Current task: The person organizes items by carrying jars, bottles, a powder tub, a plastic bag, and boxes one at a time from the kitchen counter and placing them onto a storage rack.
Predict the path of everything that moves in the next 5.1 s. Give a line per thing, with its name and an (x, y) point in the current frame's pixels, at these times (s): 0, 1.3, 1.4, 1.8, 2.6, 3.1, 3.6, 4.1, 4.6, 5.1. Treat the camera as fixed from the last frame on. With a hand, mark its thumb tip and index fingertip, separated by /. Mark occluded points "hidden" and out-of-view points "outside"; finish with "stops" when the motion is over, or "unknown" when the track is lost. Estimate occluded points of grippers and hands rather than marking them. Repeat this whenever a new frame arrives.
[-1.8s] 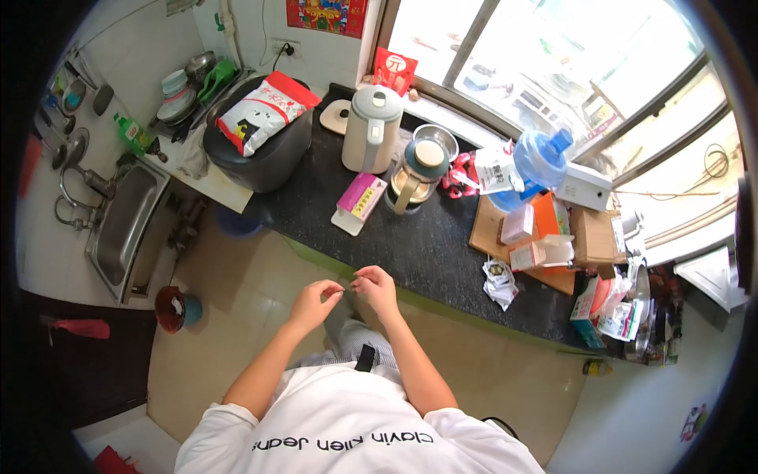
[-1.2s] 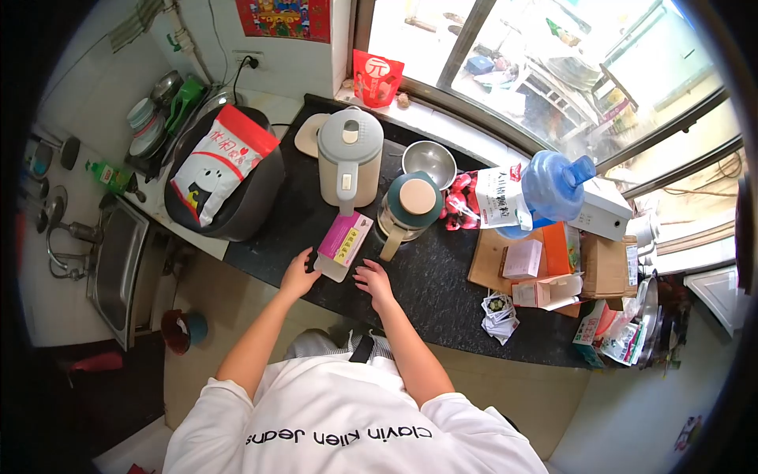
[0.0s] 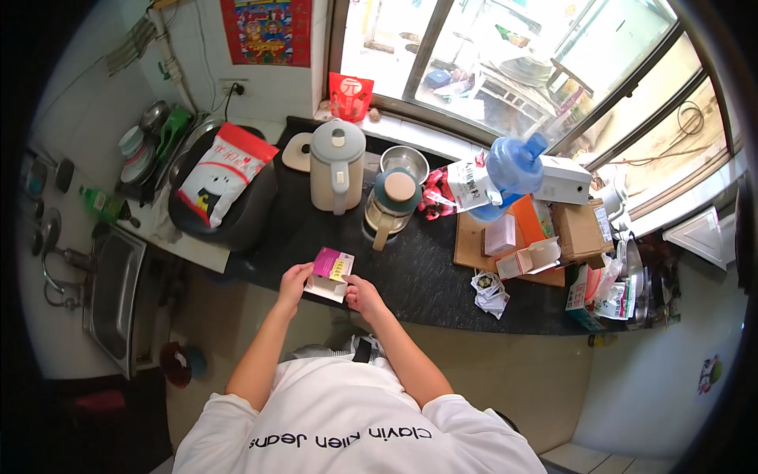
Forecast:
magenta and white medicine box: (330, 271) (454, 431) (471, 438) (519, 473) outside outside outside hidden hidden hidden
left hand: (310, 268)/(314, 267) (438, 438)/(471, 414) (456, 447)/(486, 424) outside/(523, 463) outside outside outside unknown
right hand: (346, 277)/(343, 285) (449, 436)/(430, 438) (459, 445)/(441, 445) outside/(523, 470) outside outside outside unknown

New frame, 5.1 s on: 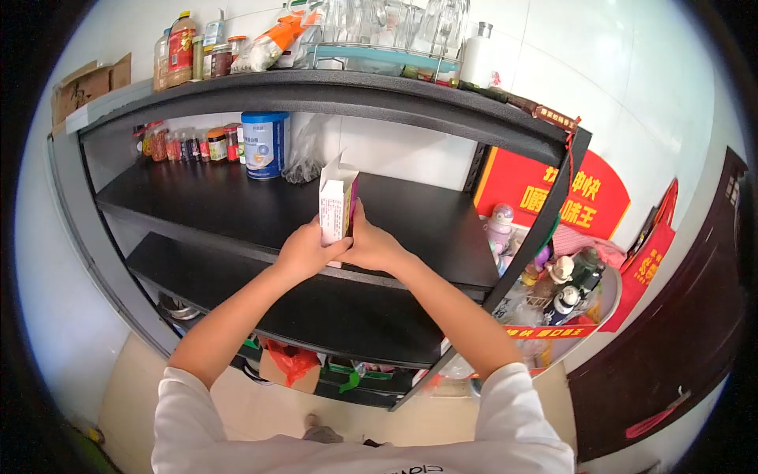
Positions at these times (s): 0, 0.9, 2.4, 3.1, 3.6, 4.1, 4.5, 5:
magenta and white medicine box: (338, 207) (331, 166) (327, 154) (323, 157) (323, 157) hidden hidden hidden
left hand: (348, 242)/(337, 224) (339, 187)/(333, 180) (317, 172)/(315, 161) (341, 261)/(343, 248) outside/(409, 456) outside outside unknown
right hand: (329, 258)/(361, 195) (324, 191)/(339, 183) (327, 184)/(339, 182) (328, 254)/(332, 245) (377, 447)/(386, 436) outside unknown

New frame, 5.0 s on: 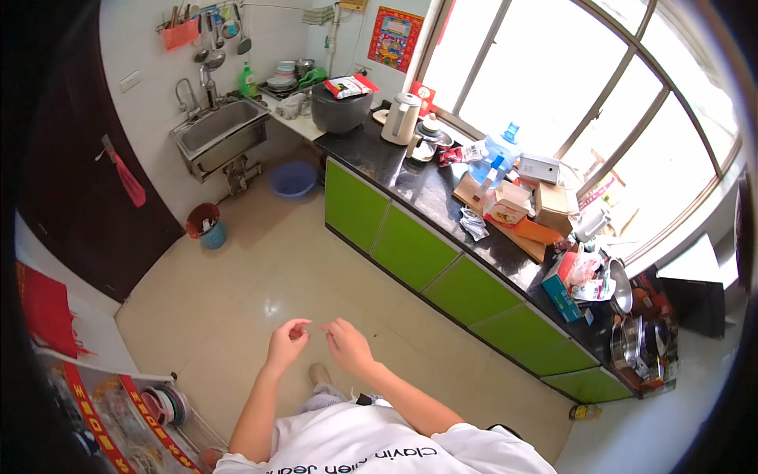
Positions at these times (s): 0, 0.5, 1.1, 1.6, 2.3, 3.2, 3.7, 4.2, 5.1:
pale pink and brown medicine box: (490, 178) (490, 178) (490, 178) (490, 178) (490, 178) (493, 172) (480, 171) (509, 202) (453, 391)
left hand: (309, 337)/(310, 325) (316, 308)/(322, 299) (348, 271)/(351, 265) (411, 232)/(413, 229) (462, 214)/(465, 212) (470, 176)/(477, 167) (474, 174)/(483, 154) (504, 196)/(509, 197) (438, 367)/(446, 380)
right hand: (330, 336)/(324, 329) (332, 308)/(329, 301) (366, 267)/(365, 262) (425, 228)/(423, 224) (470, 217)/(469, 214) (481, 166)/(501, 161) (482, 168)/(494, 159) (524, 187)/(537, 199) (429, 384)/(432, 406)

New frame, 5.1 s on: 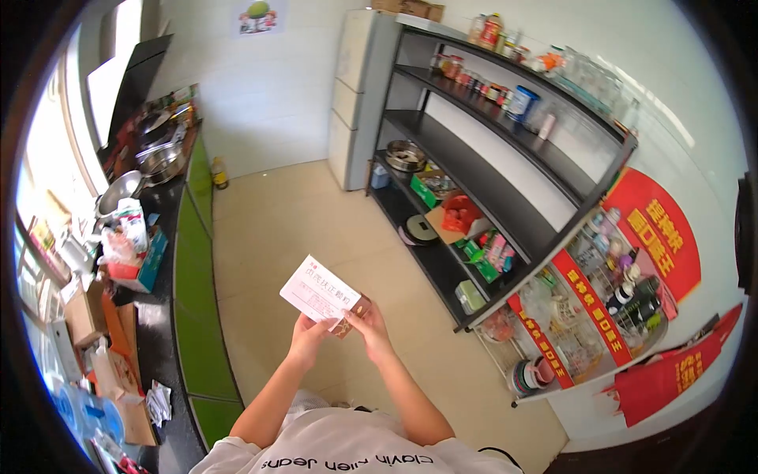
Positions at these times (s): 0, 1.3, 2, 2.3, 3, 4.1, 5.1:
pale pink and brown medicine box: (323, 295) (383, 195) (423, 173) (481, 159) (551, 134) (554, 131) (548, 127)
left hand: (330, 320)/(327, 306) (364, 188)/(358, 176) (408, 167)/(406, 154) (466, 152)/(468, 139) (537, 137)/(539, 125) (550, 143)/(552, 132) (543, 138)/(544, 137)
right hand: (348, 313)/(354, 295) (400, 191)/(405, 194) (440, 173)/(439, 174) (495, 163)/(495, 162) (556, 139)/(561, 140) (556, 125)/(562, 133) (544, 142)/(552, 142)

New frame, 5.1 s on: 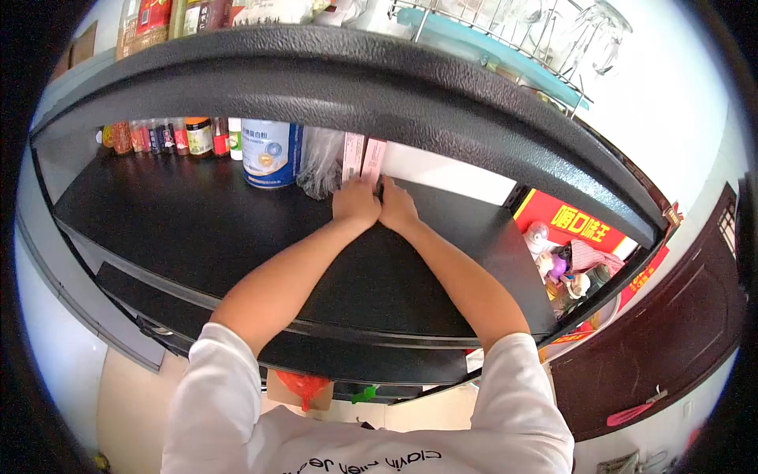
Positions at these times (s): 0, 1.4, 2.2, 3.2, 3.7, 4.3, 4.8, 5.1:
pale pink and brown medicine box: (373, 164) (388, 179) stops
left hand: (370, 195)/(368, 188) outside unknown
right hand: (371, 196)/(383, 180) outside unknown

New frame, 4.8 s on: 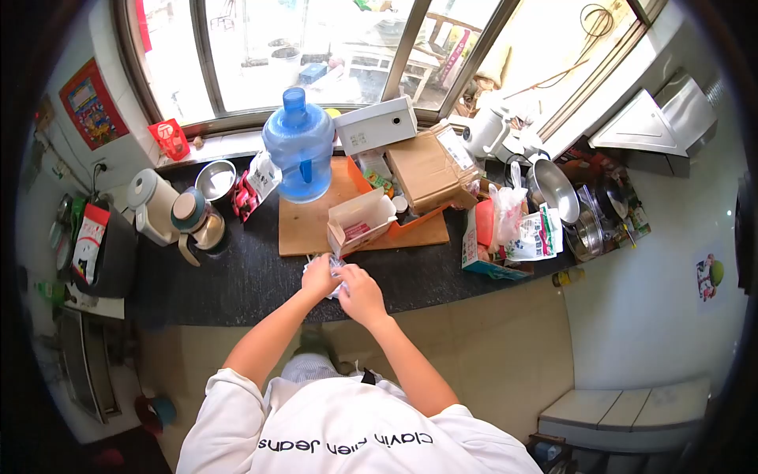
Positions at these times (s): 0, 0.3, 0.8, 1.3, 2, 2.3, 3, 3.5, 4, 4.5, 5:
open cream and red carton: (360, 224) (360, 224) (368, 230) (385, 280) (453, 457) outside outside outside outside outside hidden
left hand: (343, 278)/(329, 256) (342, 258)/(318, 212) (345, 256)/(337, 225) (358, 298)/(365, 262) (435, 465)/(451, 448) outside outside outside outside outside unknown
right hand: (344, 288)/(337, 273) (350, 261)/(359, 226) (352, 259)/(365, 236) (395, 309)/(438, 304) outside outside outside outside outside unknown

